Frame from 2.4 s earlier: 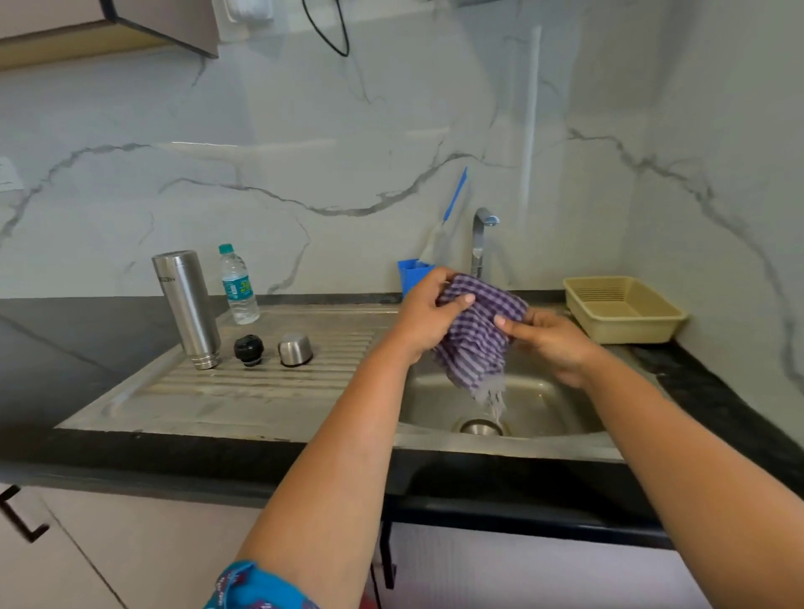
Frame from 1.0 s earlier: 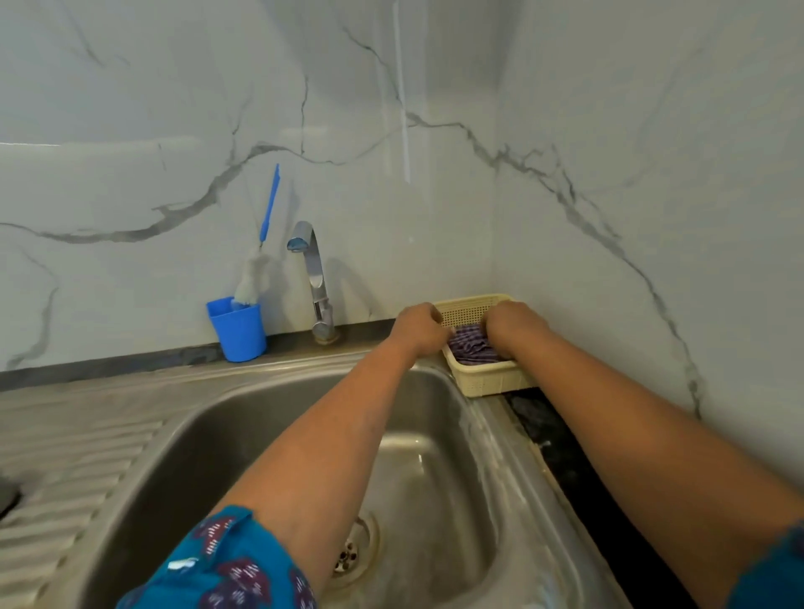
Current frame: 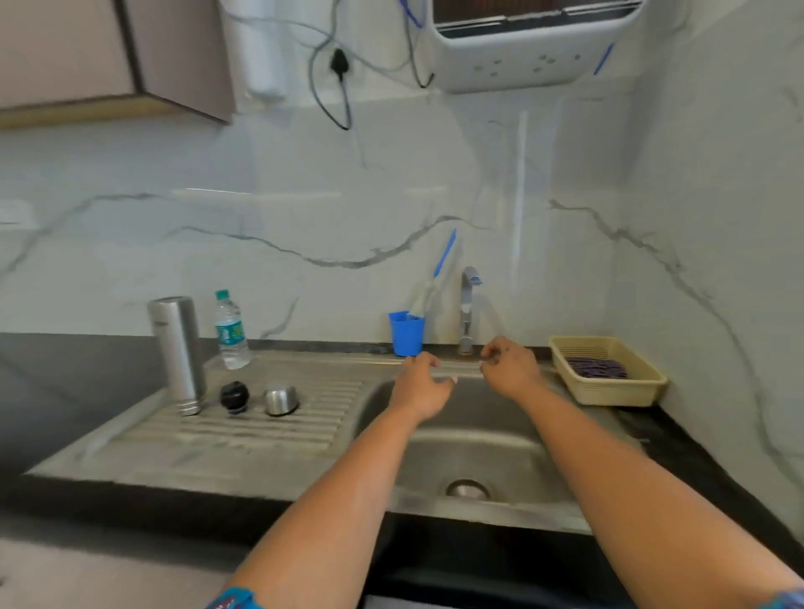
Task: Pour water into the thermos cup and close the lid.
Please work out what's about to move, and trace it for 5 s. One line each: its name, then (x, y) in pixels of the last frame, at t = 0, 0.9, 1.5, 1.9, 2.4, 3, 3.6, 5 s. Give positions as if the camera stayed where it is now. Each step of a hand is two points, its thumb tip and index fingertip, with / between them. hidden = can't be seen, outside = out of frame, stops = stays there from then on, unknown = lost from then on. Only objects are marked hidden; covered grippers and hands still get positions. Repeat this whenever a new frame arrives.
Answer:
stainless steel thermos body: (178, 355) (178, 355) (167, 338) (273, 367) (319, 400) (313, 396) stops
clear plastic water bottle with teal label: (231, 331) (231, 331) (231, 331) (231, 331) (231, 331) (231, 331) (231, 331) (36, 364)
teal bottle cap: (222, 294) (222, 294) (222, 294) (222, 294) (222, 294) (222, 294) (222, 294) (8, 283)
left hand: (448, 378)/(434, 367) (136, 363)/(140, 365) (110, 316)/(133, 326) (257, 410)/(243, 402) (300, 431)/(293, 393) (164, 428)/(167, 419) (163, 378)/(174, 346) (35, 286)/(24, 282)
right hand: (477, 367)/(477, 362) (203, 358)/(206, 358) (203, 294)/(179, 325) (257, 436)/(293, 349) (306, 470)/(340, 372) (200, 421)/(203, 415) (182, 456)/(192, 429) (158, 458)/(179, 426)

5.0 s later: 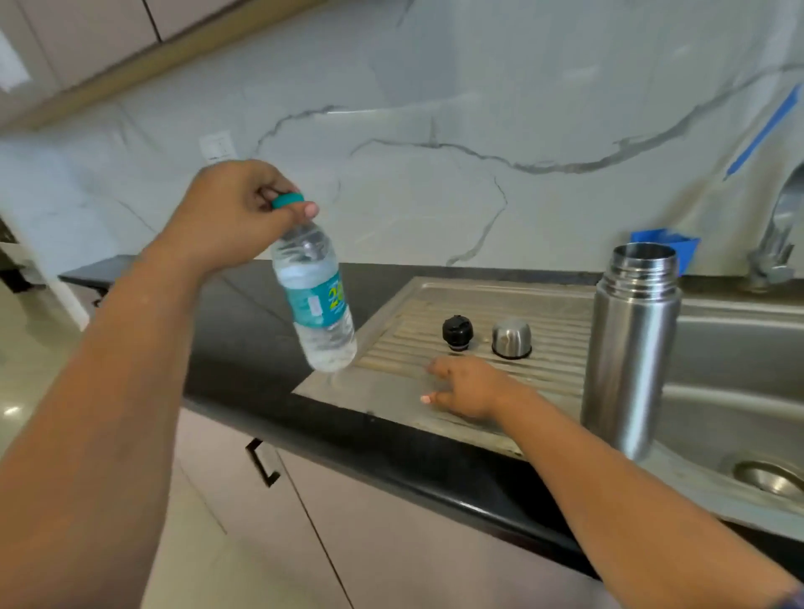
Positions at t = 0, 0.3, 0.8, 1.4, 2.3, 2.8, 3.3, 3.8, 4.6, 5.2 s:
stainless steel thermos body: (632, 352) (632, 352) (632, 352) (632, 352) (632, 352) (628, 355) (621, 350) stops
clear plastic water bottle with teal label: (314, 295) (329, 546) outside outside (765, 385) (764, 296) (723, 239) (724, 223) (726, 224) (740, 216)
teal bottle cap: (288, 201) (265, 377) outside (648, 487) (525, 421) stops
left hand: (312, 204)/(296, 200) (354, 380)/(322, 332) outside outside (519, 403)/(520, 408) (692, 410)/(581, 344) (668, 428)/(587, 352) (661, 425)/(583, 351) (653, 425)/(586, 344) (656, 424)/(586, 343)
right hand: (417, 399)/(421, 363) (427, 565)/(391, 439) outside (800, 605)/outside (737, 395)/(783, 343) (745, 318)/(771, 255) (709, 281)/(723, 210) (717, 259)/(724, 185) (721, 262)/(724, 192) (734, 254)/(737, 182)

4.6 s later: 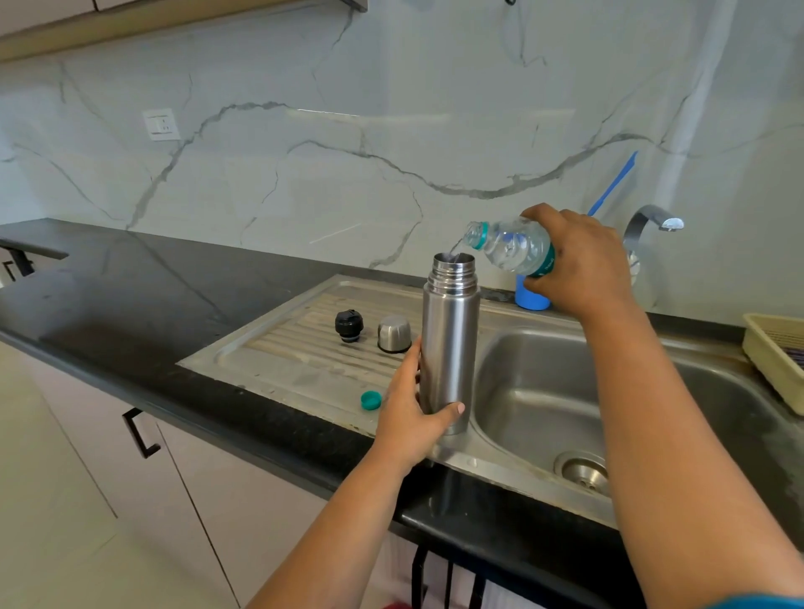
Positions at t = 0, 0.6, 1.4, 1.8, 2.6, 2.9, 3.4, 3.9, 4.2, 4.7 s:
clear plastic water bottle with teal label: (540, 251) (548, 245) (549, 246) (549, 243) (552, 240) (549, 242) (552, 240) (567, 233) (560, 238) (556, 238)
right hand: (526, 280)/(528, 223) (534, 274)/(535, 217) (534, 273)/(534, 215) (539, 269)/(535, 212) (541, 266)/(536, 207) (538, 267)/(531, 209) (544, 260)/(534, 206) (557, 258)/(552, 199) (548, 259)/(540, 203) (548, 260)/(534, 206)

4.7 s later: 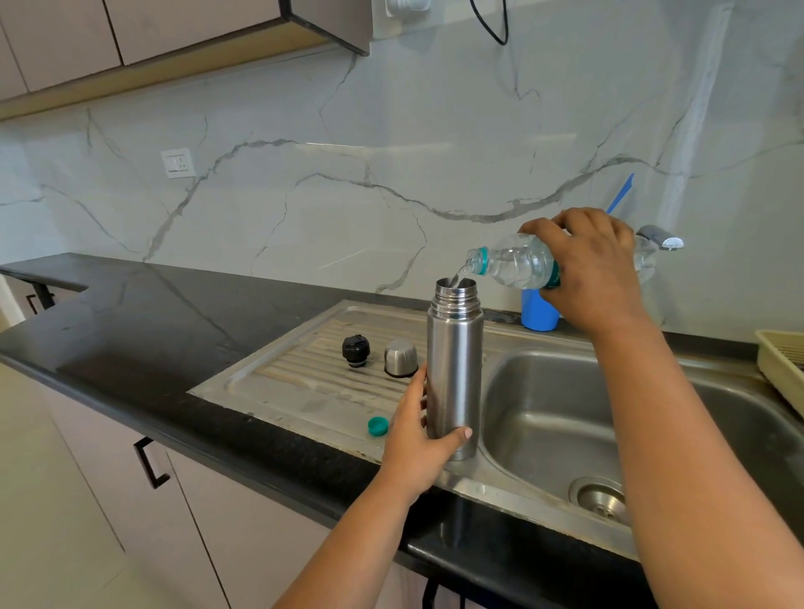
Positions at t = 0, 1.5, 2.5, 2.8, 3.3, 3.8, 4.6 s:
left hand: (470, 433)/(432, 362) (469, 432)/(432, 362) (471, 432)/(431, 361) (471, 431)/(431, 361) (470, 431)/(432, 360) (470, 430)/(431, 364) (457, 405)/(427, 362)

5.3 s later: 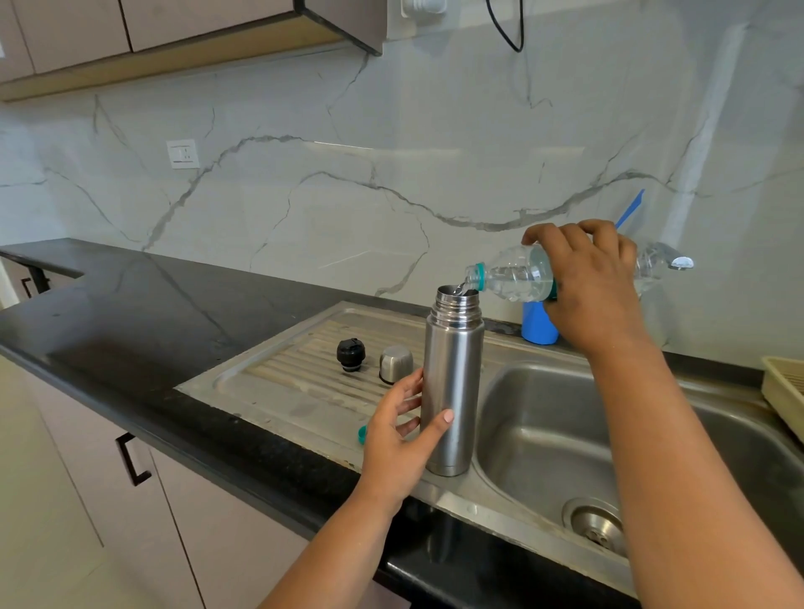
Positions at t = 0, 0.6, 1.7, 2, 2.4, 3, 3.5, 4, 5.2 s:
clear plastic water bottle with teal label: (560, 271) (557, 268) (557, 264) (562, 261) (562, 254) (558, 240) (548, 216) (517, 199) (542, 350)
left hand: (451, 417)/(424, 372) (450, 418)/(423, 373) (451, 415)/(426, 373) (451, 417)/(425, 372) (451, 417)/(424, 374) (451, 417)/(424, 373) (451, 417)/(425, 372) (454, 416)/(423, 373) (382, 407)/(369, 376)
right hand: (569, 290)/(535, 237) (566, 284)/(532, 234) (581, 282)/(536, 229) (577, 277)/(537, 227) (573, 267)/(537, 222) (581, 256)/(545, 212) (562, 226)/(528, 205) (527, 210)/(491, 201) (511, 359)/(556, 329)

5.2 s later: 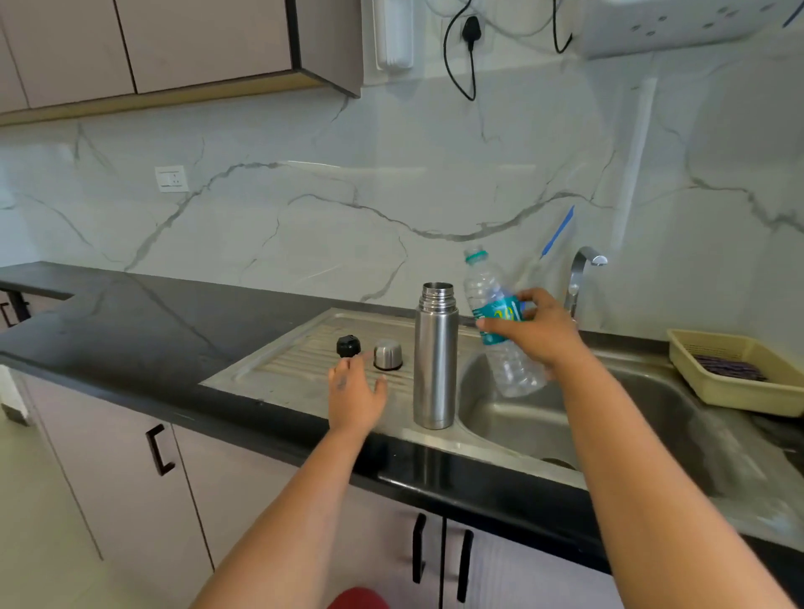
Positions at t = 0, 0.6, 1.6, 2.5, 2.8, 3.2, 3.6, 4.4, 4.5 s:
clear plastic water bottle with teal label: (499, 321) (489, 392) (447, 426) (414, 415) (365, 378) (289, 330) (288, 303) (340, 286) (340, 290)
teal bottle cap: hidden (377, 396) (404, 346) (367, 355) (332, 310) (288, 270) (287, 256) (341, 252) (340, 255)
left hand: (384, 379)/(371, 357) (384, 394)/(379, 378) (400, 353)/(407, 334) (365, 349)/(373, 354) (307, 358)/(304, 345) (297, 371)/(278, 349) (289, 337)/(282, 318) (337, 310)/(329, 299) (338, 313)/(330, 302)
right hand: (478, 328)/(508, 307) (476, 395)/(499, 373) (434, 424)/(439, 391) (392, 432)/(419, 379) (347, 370)/(366, 349) (305, 342)/(312, 336) (326, 395)/(327, 383) stops

